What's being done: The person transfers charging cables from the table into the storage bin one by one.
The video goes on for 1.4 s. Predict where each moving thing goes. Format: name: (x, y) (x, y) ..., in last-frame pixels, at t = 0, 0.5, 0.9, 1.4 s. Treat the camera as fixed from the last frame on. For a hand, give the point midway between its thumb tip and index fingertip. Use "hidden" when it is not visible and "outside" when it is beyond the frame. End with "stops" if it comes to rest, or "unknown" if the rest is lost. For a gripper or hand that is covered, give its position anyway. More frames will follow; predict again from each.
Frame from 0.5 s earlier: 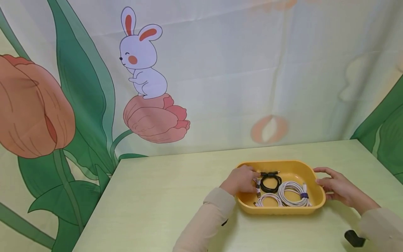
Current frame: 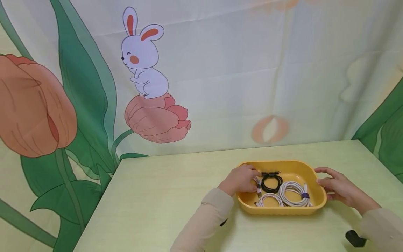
left hand: (248, 175) (242, 170) (237, 168) (232, 166)

